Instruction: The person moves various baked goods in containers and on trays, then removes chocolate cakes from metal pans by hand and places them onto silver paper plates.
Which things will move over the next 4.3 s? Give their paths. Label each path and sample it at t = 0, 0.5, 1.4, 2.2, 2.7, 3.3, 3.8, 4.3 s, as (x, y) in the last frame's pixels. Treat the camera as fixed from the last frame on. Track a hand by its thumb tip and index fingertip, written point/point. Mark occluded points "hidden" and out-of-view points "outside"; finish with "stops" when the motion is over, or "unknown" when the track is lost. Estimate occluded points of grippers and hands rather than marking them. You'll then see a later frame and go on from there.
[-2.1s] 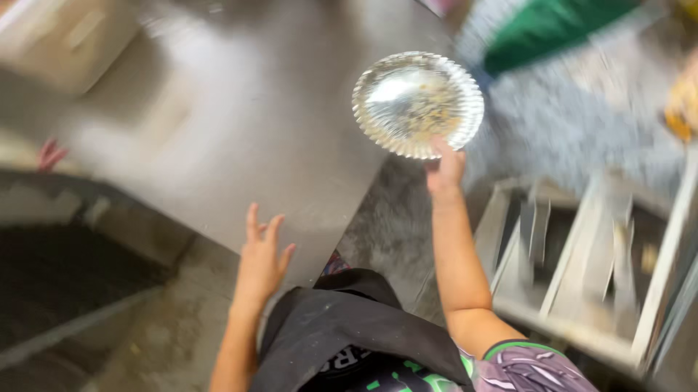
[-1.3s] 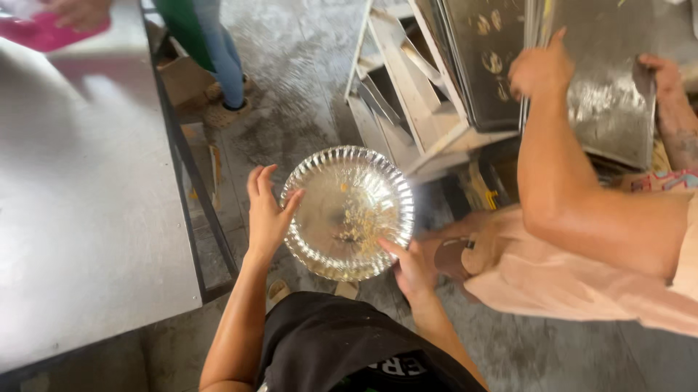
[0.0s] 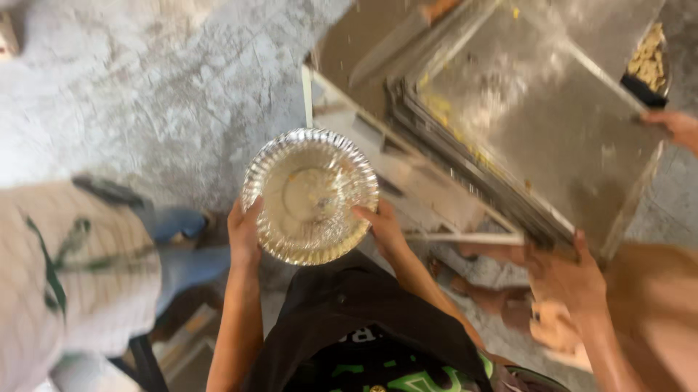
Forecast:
silver paper plate: (311, 196) (188, 30) outside outside outside outside outside outside
left hand: (259, 203)/(258, 191) (135, 49)/(139, 47) outside outside outside outside outside outside
right hand: (356, 213)/(354, 199) (231, 21)/(245, 15) outside outside outside outside outside outside

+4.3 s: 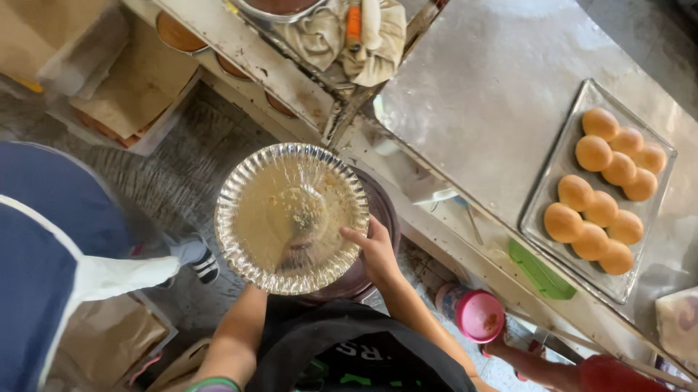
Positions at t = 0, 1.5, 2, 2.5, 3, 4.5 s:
silver paper plate: (291, 219) (246, 112) (155, 32) outside outside outside
round metal cake pan: (279, 4) (279, 4) (279, 4) (279, 4) outside (268, 62)
chocolate cake with golden crumbly top: (279, 2) (279, 2) (279, 2) (279, 2) outside (268, 63)
left hand: (297, 212)/(295, 203) (110, 53)/(142, 65) outside outside outside outside
right hand: (343, 232)/(345, 216) (262, 121)/(275, 111) (202, 17)/(204, 14) outside outside outside

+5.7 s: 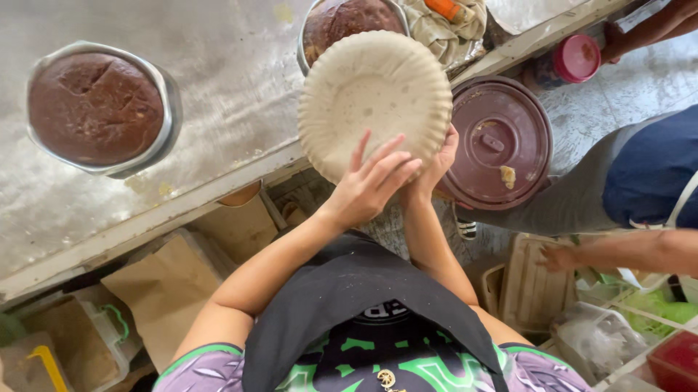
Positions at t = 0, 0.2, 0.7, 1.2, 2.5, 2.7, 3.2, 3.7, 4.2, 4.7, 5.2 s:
silver paper plate: (375, 107) (398, 116) (397, 106) (163, 18) stops
round metal cake pan: hidden hidden (435, 110) (303, 70) outside outside outside outside outside outside outside
left hand: (400, 174)/(416, 158) (426, 186)/(436, 152) (438, 194)/(422, 116) (172, 88)/(160, 68) outside outside outside outside outside outside outside
right hand: (430, 125)/(437, 118) (458, 134)/(464, 125) (484, 122)/(482, 111) (373, 44)/(367, 36) (384, 61)/(367, 44) (419, 106)/(404, 98) (395, 45)/(374, 44) outside outside outside outside

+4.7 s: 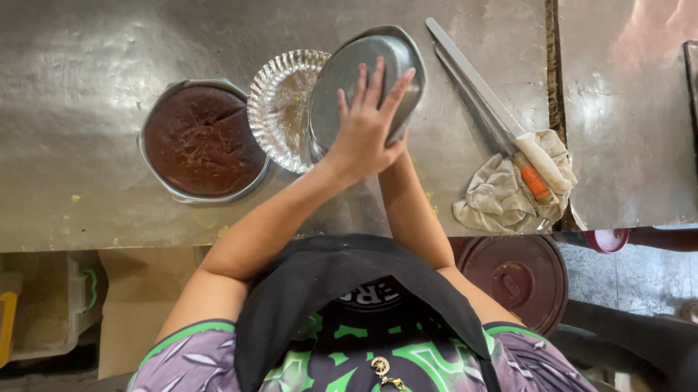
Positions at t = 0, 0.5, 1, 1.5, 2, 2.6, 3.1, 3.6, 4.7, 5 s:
round metal cake pan: (365, 96) (414, 88) (394, 75) (354, 83) (292, 80) (179, 69) (244, 78) (284, 77) (428, 157) (443, 187)
chocolate cake with golden crumbly top: hidden hidden (410, 73) (361, 81) (312, 80) (317, 122) (363, 124) (371, 135) (358, 141) (358, 141)
left hand: (400, 139)/(409, 73) (445, 126)/(472, 98) (393, 65)/(390, 32) (312, 60)/(318, 43) (248, 40)/(256, 34) (114, 60)/(83, 33) (190, 86)/(162, 54) (229, 77)/(211, 45) (405, 150)/(399, 119) (495, 249)/(498, 230)
right hand: (409, 73)/(383, 54) (453, 77)/(430, 50) (456, 59)/(421, 65) (399, 72)/(397, 62) (356, 70)/(343, 61) (343, 107)/(342, 97) (387, 112)/(404, 100) (389, 120)/(408, 105) (457, 290)/(461, 284) outside

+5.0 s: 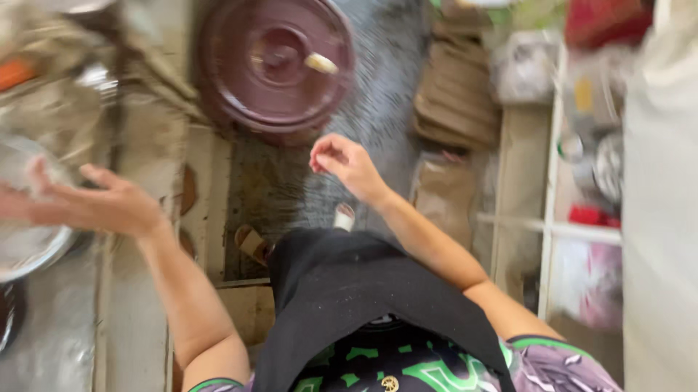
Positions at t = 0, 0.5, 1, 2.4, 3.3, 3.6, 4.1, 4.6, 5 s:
round metal cake pan: (16, 209) (16, 209) (16, 209) (16, 209) (16, 209) (74, 192) outside outside (17, 70)
left hand: (85, 164)/(48, 161) (490, 150)/(505, 134) (531, 101)/(554, 94) (353, 176)/(353, 130) outside (30, 350)/(23, 354) (67, 306)/(51, 320) (176, 390)/(166, 390) outside
right hand: (316, 159)/(312, 156) (517, 154)/(519, 152) (576, 137)/(575, 136) (332, 110)/(280, 108) (8, 192)/outside (67, 144)/(58, 133) outside outside (169, 284)/(147, 276)

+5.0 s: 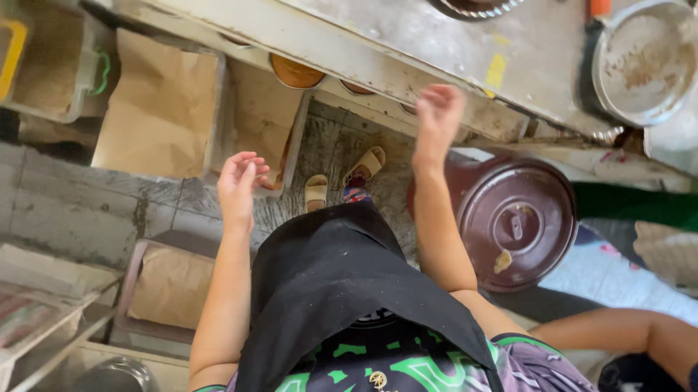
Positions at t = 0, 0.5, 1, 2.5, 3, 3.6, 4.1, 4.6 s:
left hand: (250, 165)/(252, 156) (230, 202)/(229, 194) (237, 102)/(245, 89) (490, 33)/outside outside outside outside outside
right hand: (425, 102)/(441, 87) outside outside outside outside outside outside outside

